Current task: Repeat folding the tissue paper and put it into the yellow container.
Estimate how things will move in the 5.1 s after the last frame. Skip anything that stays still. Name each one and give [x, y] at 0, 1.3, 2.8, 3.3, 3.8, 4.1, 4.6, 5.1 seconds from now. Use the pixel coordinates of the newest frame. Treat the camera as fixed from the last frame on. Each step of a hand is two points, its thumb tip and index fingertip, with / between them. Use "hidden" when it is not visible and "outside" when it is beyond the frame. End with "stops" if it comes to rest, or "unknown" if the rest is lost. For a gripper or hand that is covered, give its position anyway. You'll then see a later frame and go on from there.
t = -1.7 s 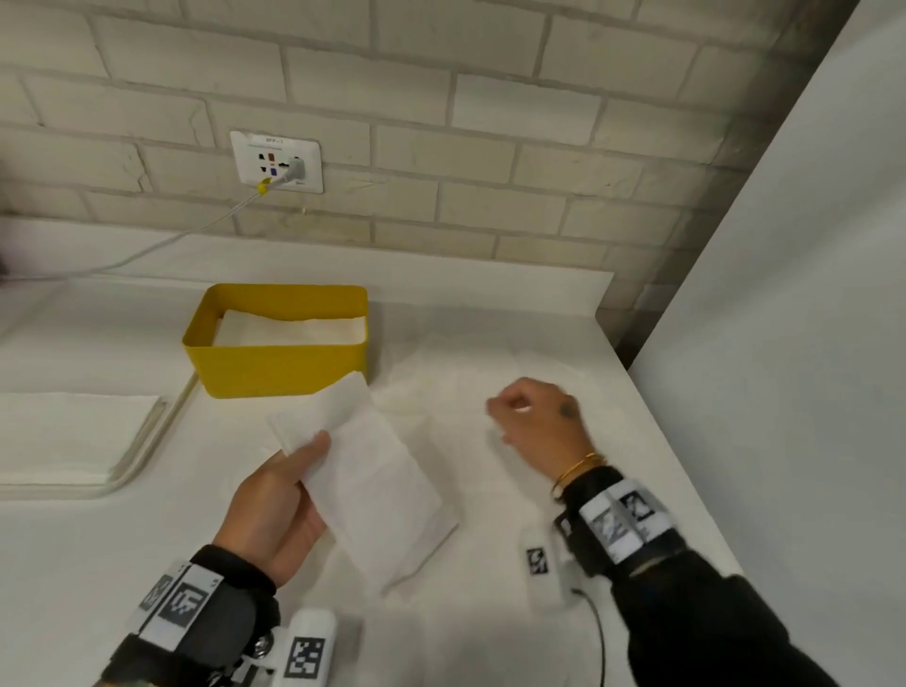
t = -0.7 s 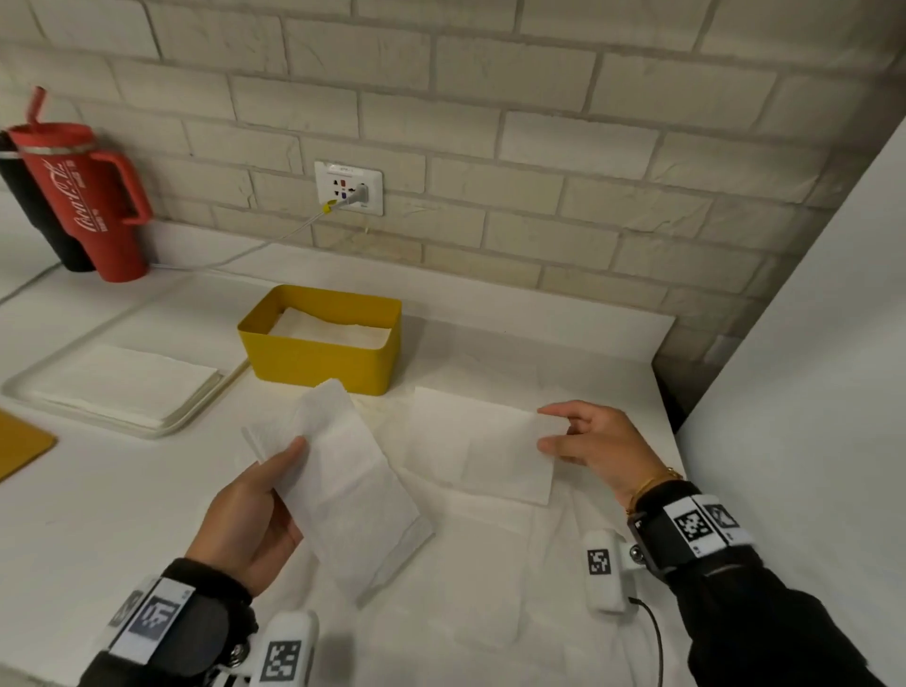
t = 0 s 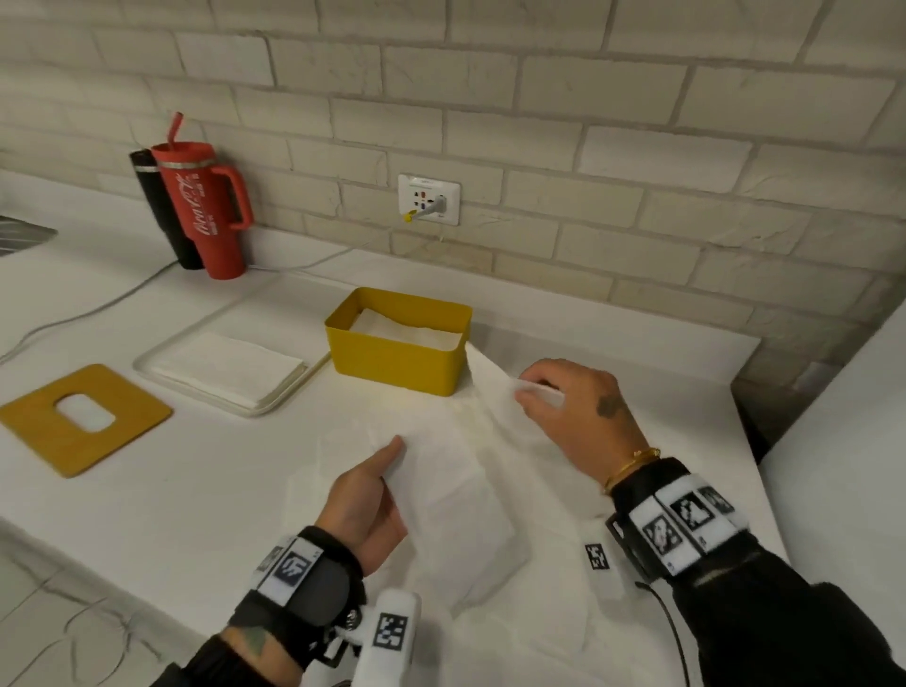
stack of folded white tissues: [453, 513] [431, 453] [448, 458] [411, 459] [410, 463] [407, 462] [397, 463] [402, 484]
white tissue sheet: [527, 425] [470, 431] hidden hidden hidden hidden hidden hidden
white tissue sheet: hidden hidden hidden [569, 452] [586, 425] [575, 412] [568, 357] [552, 494]
left hand: [407, 440]/[427, 444] [422, 407]/[442, 400] [436, 411]/[455, 401] [399, 425]/[414, 402] [396, 425]/[405, 401] [394, 426]/[403, 403] [383, 429]/[393, 407] [392, 447]/[402, 430]
right hand: [522, 389]/[521, 393] [490, 407]/[478, 400] [453, 451]/[450, 434] [607, 423]/[615, 433] [605, 421]/[612, 418] [594, 396]/[604, 395] [626, 338]/[622, 336] [611, 495]/[626, 494]

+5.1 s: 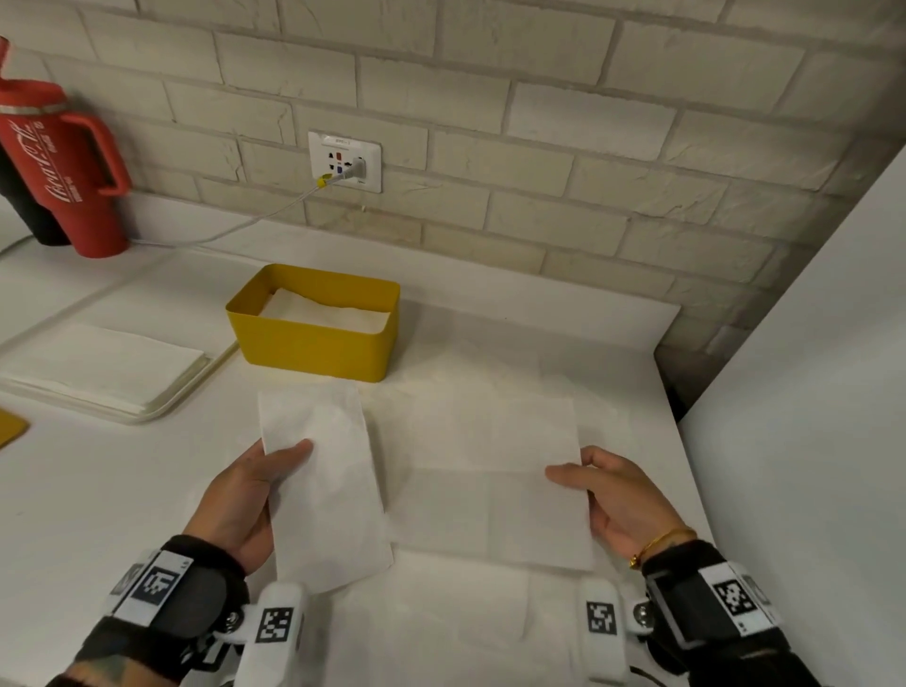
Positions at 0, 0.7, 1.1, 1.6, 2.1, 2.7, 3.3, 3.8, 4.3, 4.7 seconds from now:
stack of folded white tissues: [324, 486] [306, 482] [313, 479] [310, 491] [306, 501] [325, 497] [326, 476] [360, 460] [360, 451] [360, 450]
white tissue sheet: [488, 477] [491, 485] [492, 484] [477, 532] [456, 539] [375, 501] [404, 439] hidden hidden hidden
left hand: [309, 447]/[322, 425] [290, 446]/[302, 423] [298, 443]/[310, 421] [298, 450]/[312, 427] [292, 462]/[308, 435] [344, 450]/[360, 444] [302, 415]/[326, 398] [290, 400]/[347, 398] [295, 389]/[349, 386] [317, 393]/[354, 397]
right hand: [546, 474]/[560, 471] [532, 439]/[526, 424] [481, 415]/[486, 402] [499, 536]/[503, 515] [480, 477]/[488, 466] [364, 452]/[358, 451] [422, 399]/[420, 380] [385, 408]/[374, 417] [383, 404]/[375, 412] [368, 417]/[370, 415]

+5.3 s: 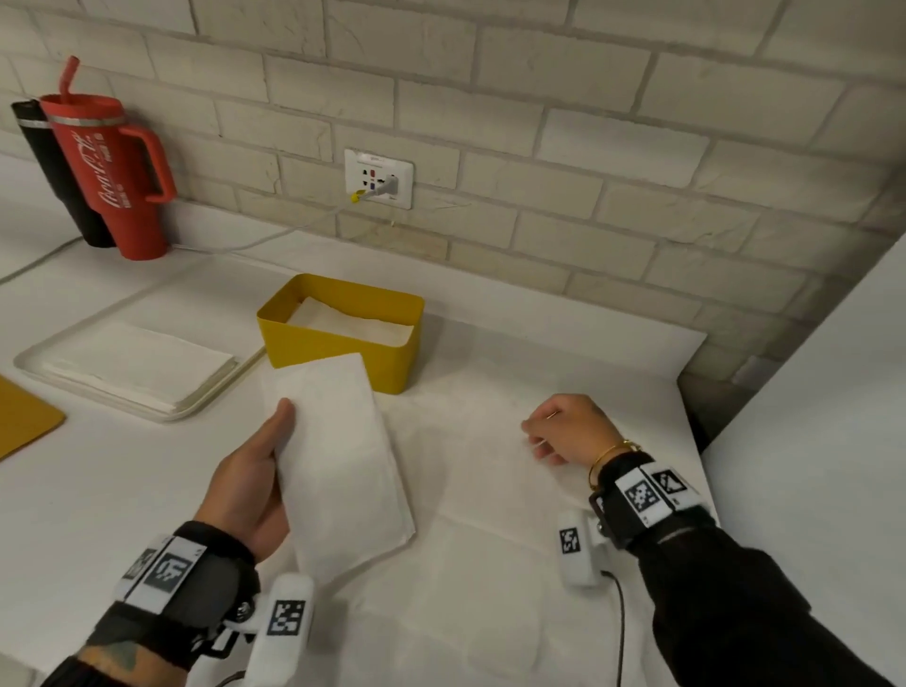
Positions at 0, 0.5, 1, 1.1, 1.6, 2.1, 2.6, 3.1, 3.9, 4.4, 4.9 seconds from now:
stack of folded white tissues: [341, 465] [327, 461] [332, 467] [333, 468] [340, 468] [345, 466] [376, 458] [375, 465] [396, 434] [398, 441] [387, 438]
white tissue sheet: [503, 475] [490, 489] [527, 495] [530, 491] [497, 496] [493, 507] [412, 448] [426, 442] hidden hidden hidden
left hand: [290, 401]/[326, 402] [281, 401]/[317, 404] [285, 406]/[321, 410] [287, 406]/[324, 410] [293, 405]/[327, 408] [297, 404]/[334, 409] [371, 387]/[407, 400] [391, 414]/[404, 389] [333, 365]/[391, 370] [349, 367]/[396, 376] [346, 368]/[387, 378]
right hand: [523, 424]/[528, 427] [477, 460]/[487, 455] [556, 442]/[566, 439] [550, 442]/[560, 438] [493, 481]/[509, 468] [492, 483]/[506, 477] [399, 425]/[395, 393] [450, 394]/[443, 416] [425, 383]/[416, 388] [429, 391]/[420, 393] [400, 464]/[414, 443]

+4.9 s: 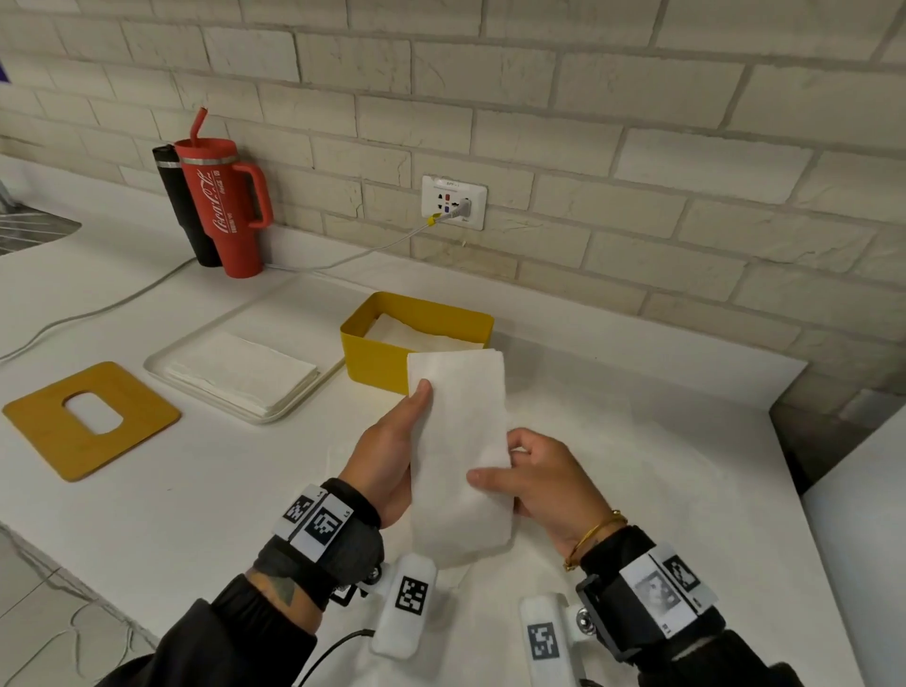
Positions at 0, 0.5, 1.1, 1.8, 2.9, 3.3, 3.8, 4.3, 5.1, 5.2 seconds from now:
stack of folded white tissues: [460, 453] [464, 457] [425, 471] [439, 481] [437, 479] [454, 482] [440, 495] [446, 490] [479, 484] [478, 484]
white tissue sheet: hidden hidden [597, 528] [597, 528] [550, 495] [583, 450] [500, 425] [508, 475] hidden hidden
left hand: [425, 383]/[461, 395] [438, 394]/[466, 402] [418, 439]/[427, 409] [431, 449]/[440, 417] [429, 450]/[436, 414] [446, 454]/[454, 421] [454, 432]/[470, 431] [473, 450]/[476, 415] [422, 402]/[473, 408] [420, 402]/[474, 406]
right hand: [471, 480]/[485, 460] [460, 469]/[470, 436] [666, 475]/[669, 489] [655, 491]/[691, 482] [564, 487]/[572, 471] [583, 411]/[589, 399] [451, 476]/[457, 436] [535, 415]/[540, 450] [511, 432]/[503, 429] [511, 432]/[503, 429]

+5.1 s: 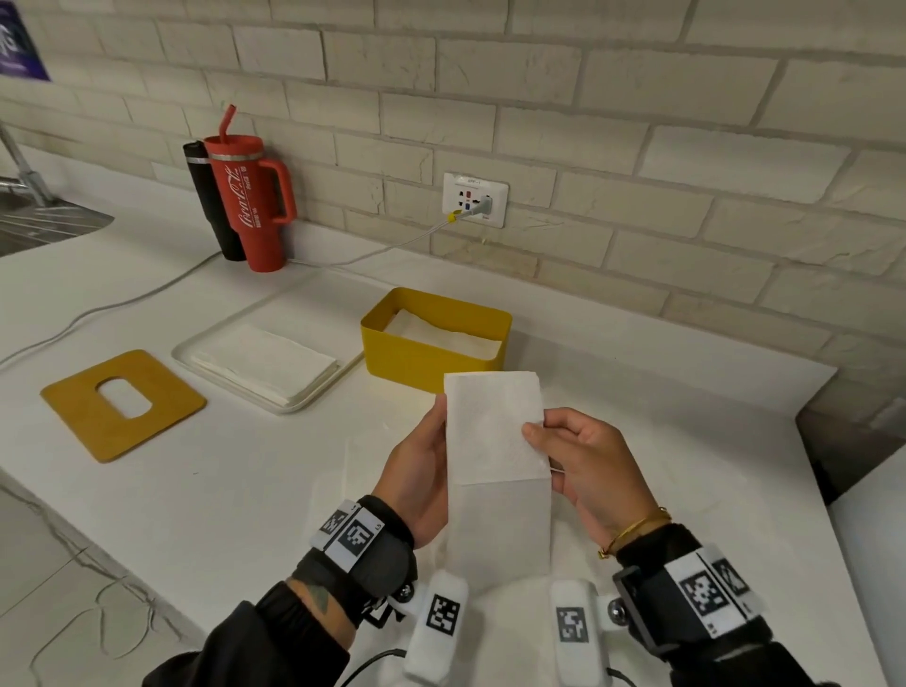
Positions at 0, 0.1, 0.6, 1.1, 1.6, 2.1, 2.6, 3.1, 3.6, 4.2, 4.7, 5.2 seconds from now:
stack of folded white tissues: [497, 479] [496, 479] [499, 475] [490, 469] [478, 459] [475, 464] [351, 440] [281, 383] [297, 394] [320, 385] [448, 322] [445, 354]
left hand: [442, 396]/[492, 404] [440, 396]/[494, 402] [455, 393]/[493, 406] [455, 394]/[485, 397] [443, 380]/[467, 370] [445, 413]/[466, 414] [323, 450]/[327, 399] [229, 354]/[225, 285] [244, 382]/[257, 349] [297, 316]/[312, 285] [390, 266]/[388, 284] [400, 301]/[399, 302]
right hand: [530, 428]/[522, 426] [530, 428]/[522, 426] [531, 422]/[525, 421] [512, 424]/[537, 411] [497, 523]/[488, 492] [484, 462]/[477, 445] [362, 413]/[354, 387] [290, 364]/[286, 347] [291, 395]/[281, 378] [323, 403]/[326, 390] [487, 309]/[509, 295] [488, 333]/[498, 308]

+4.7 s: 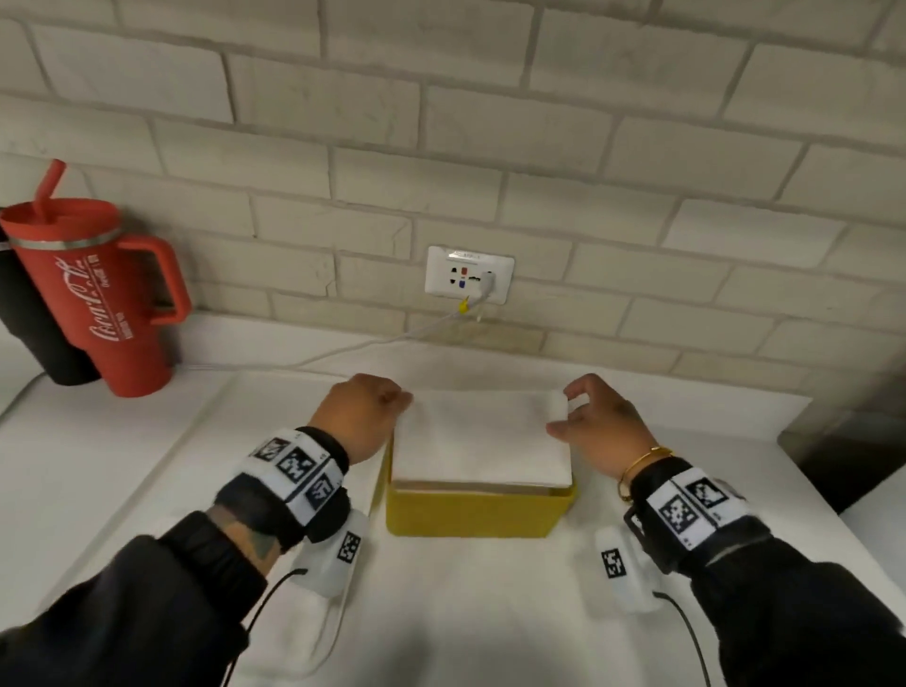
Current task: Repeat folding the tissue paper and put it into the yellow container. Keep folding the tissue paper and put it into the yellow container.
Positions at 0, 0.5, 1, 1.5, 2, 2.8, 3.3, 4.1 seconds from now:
stack of folded white tissues: [481, 439] [470, 470] [462, 467] [450, 460] [436, 462] [469, 470] stops
left hand: [408, 391]/[399, 410] [405, 419]/[397, 417] [403, 422]/[402, 413] [384, 425]/[398, 398] [378, 436]/[396, 396] [507, 679]/[506, 662] outside outside
right hand: [547, 425]/[562, 400] [536, 444]/[530, 406] [504, 418]/[520, 420] [437, 469]/[444, 500] [413, 479]/[440, 504] outside outside outside

